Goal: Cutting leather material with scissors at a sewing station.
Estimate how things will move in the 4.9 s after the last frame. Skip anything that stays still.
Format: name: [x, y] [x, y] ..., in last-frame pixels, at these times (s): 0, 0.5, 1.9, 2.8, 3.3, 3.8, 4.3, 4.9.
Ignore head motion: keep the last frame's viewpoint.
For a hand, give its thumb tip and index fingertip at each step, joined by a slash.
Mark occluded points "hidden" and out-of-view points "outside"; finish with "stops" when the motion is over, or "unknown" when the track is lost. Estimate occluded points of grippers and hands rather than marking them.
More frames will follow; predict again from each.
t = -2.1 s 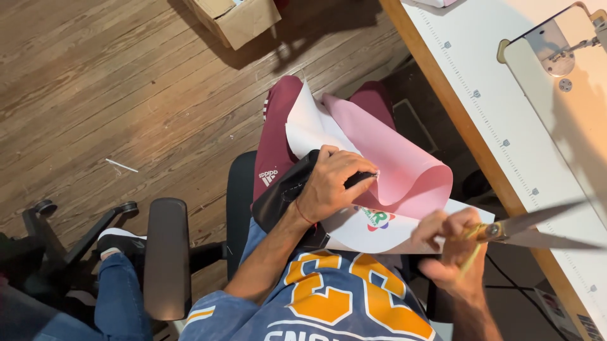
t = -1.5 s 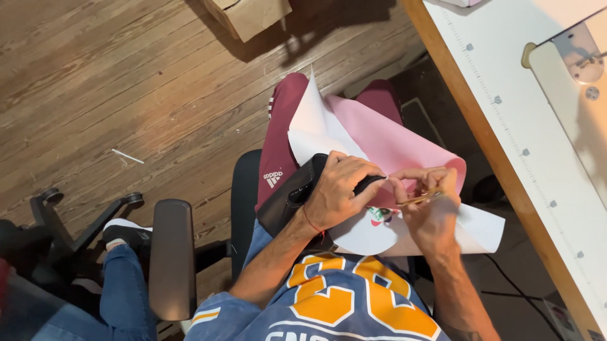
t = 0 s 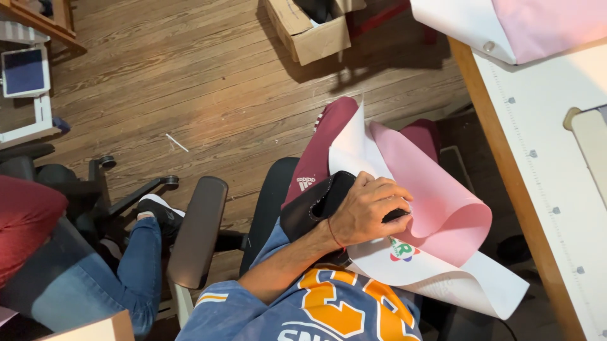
pink, white and black sewn leather piece: [403, 204] [410, 204] [424, 201] [422, 210] [430, 208] [438, 210] [427, 214] [431, 216]
left hand: [411, 213]/[404, 212] [408, 210]/[407, 207] [424, 224]/[421, 219] [416, 246]/[414, 233] [419, 236]/[416, 228] [423, 243]/[421, 232] [422, 253]/[427, 249] [434, 262]/[430, 239]

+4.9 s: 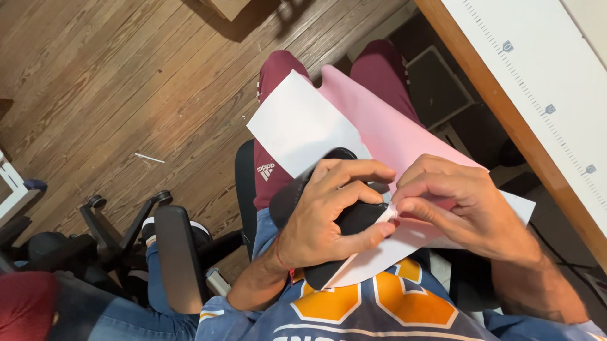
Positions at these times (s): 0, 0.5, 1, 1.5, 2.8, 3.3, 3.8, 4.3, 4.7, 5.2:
pink, white and black sewn leather piece: [377, 180] [381, 181] [385, 178] [385, 174] [371, 188] [383, 183] [390, 168] [381, 166] [376, 187] [381, 183]
left hand: [390, 234]/[380, 210] [393, 210]/[389, 199] [394, 194]/[393, 181] [410, 208]/[400, 196] [301, 180]/[310, 168] [278, 177]/[291, 154] [335, 192]/[316, 143] [329, 179]/[324, 154] [355, 231]/[350, 233] [410, 234]/[387, 183]
right hand: [404, 211]/[399, 214] [540, 185]/[566, 184] outside/[602, 177] [417, 206]/[414, 175] [411, 177]/[416, 182] [443, 156]/[440, 168] [456, 156]/[449, 162] [423, 174]/[425, 178] [387, 203]/[390, 202] [390, 193]/[387, 190]

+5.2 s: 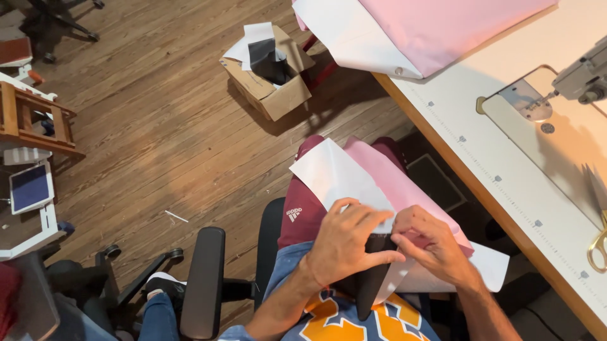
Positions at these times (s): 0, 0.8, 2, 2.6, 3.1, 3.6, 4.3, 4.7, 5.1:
left hand: [408, 257]/[391, 215] [383, 225]/[379, 217] [381, 245]/[382, 231] [392, 245]/[384, 226] [389, 244]/[385, 234] [398, 239]/[393, 232] [403, 236]/[400, 229] [403, 240]/[394, 238] [394, 231]/[385, 228]
right hand: [393, 238]/[391, 236] [384, 219]/[383, 216] [394, 238]/[396, 239] [392, 229]/[393, 223] [395, 240]/[395, 226] [400, 236]/[400, 229] [405, 229]/[408, 221] [405, 249]/[408, 247] outside

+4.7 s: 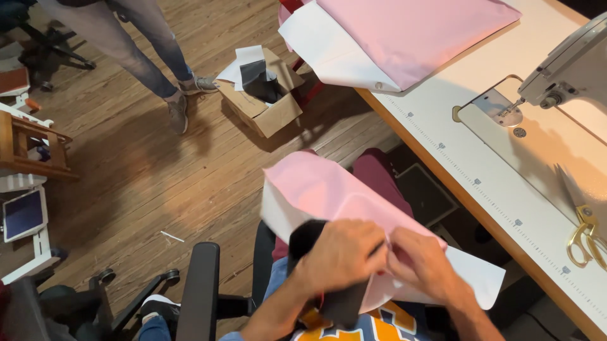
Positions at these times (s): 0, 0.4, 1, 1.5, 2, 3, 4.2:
pink, white and black sewn leather piece: [365, 232] [367, 241] [367, 237] [368, 232] [361, 229] [351, 228] [361, 229]
left hand: [383, 249]/[374, 247] [379, 242]/[371, 239] [380, 243]/[372, 242] [382, 247]/[379, 243] [373, 238]/[369, 230] [380, 247]/[379, 242] [395, 252]/[393, 245]
right hand: [389, 258]/[392, 256] outside/[564, 166] [445, 219]/[472, 181] [448, 215]/[463, 186] [383, 241]/[379, 228] [390, 238]/[393, 235] [402, 247]/[403, 237]

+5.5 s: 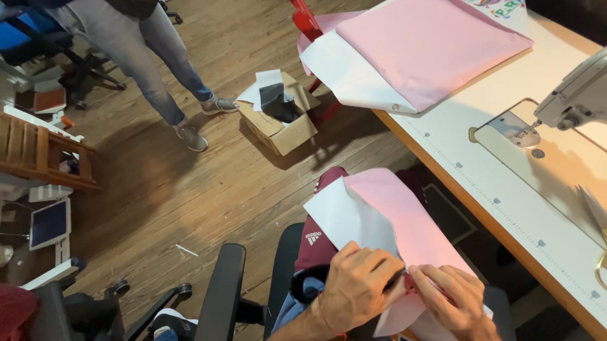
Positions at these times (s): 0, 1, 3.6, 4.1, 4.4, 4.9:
pink, white and black sewn leather piece: [391, 251] [384, 252] [407, 262] stops
left hand: [401, 275]/[399, 269] [399, 267]/[399, 261] [403, 248]/[407, 247] [405, 252]/[408, 251] [404, 250]/[406, 249] [410, 257]/[411, 253]
right hand: [415, 277]/[413, 273] [409, 254]/[407, 258] unknown

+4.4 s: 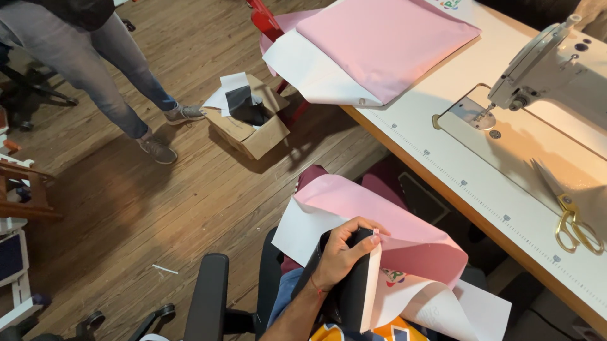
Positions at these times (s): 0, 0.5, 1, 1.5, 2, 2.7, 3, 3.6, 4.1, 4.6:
gold-handled scissors: [565, 203] [565, 203] [555, 208] [443, 286] [398, 307] [389, 309] [388, 307] [385, 309] [420, 304] [413, 253]
pink, white and black sewn leather piece: [379, 254] [379, 250] [375, 251] [365, 244] [369, 238] stops
left hand: [376, 240]/[378, 240] [382, 246]/[383, 243] [381, 242]/[381, 236] [379, 234]/[371, 224] [378, 242]/[374, 234] [377, 252]/[374, 244] [376, 252]/[374, 246] [371, 254]/[372, 248] [369, 252]/[363, 247] [372, 243]/[368, 240]

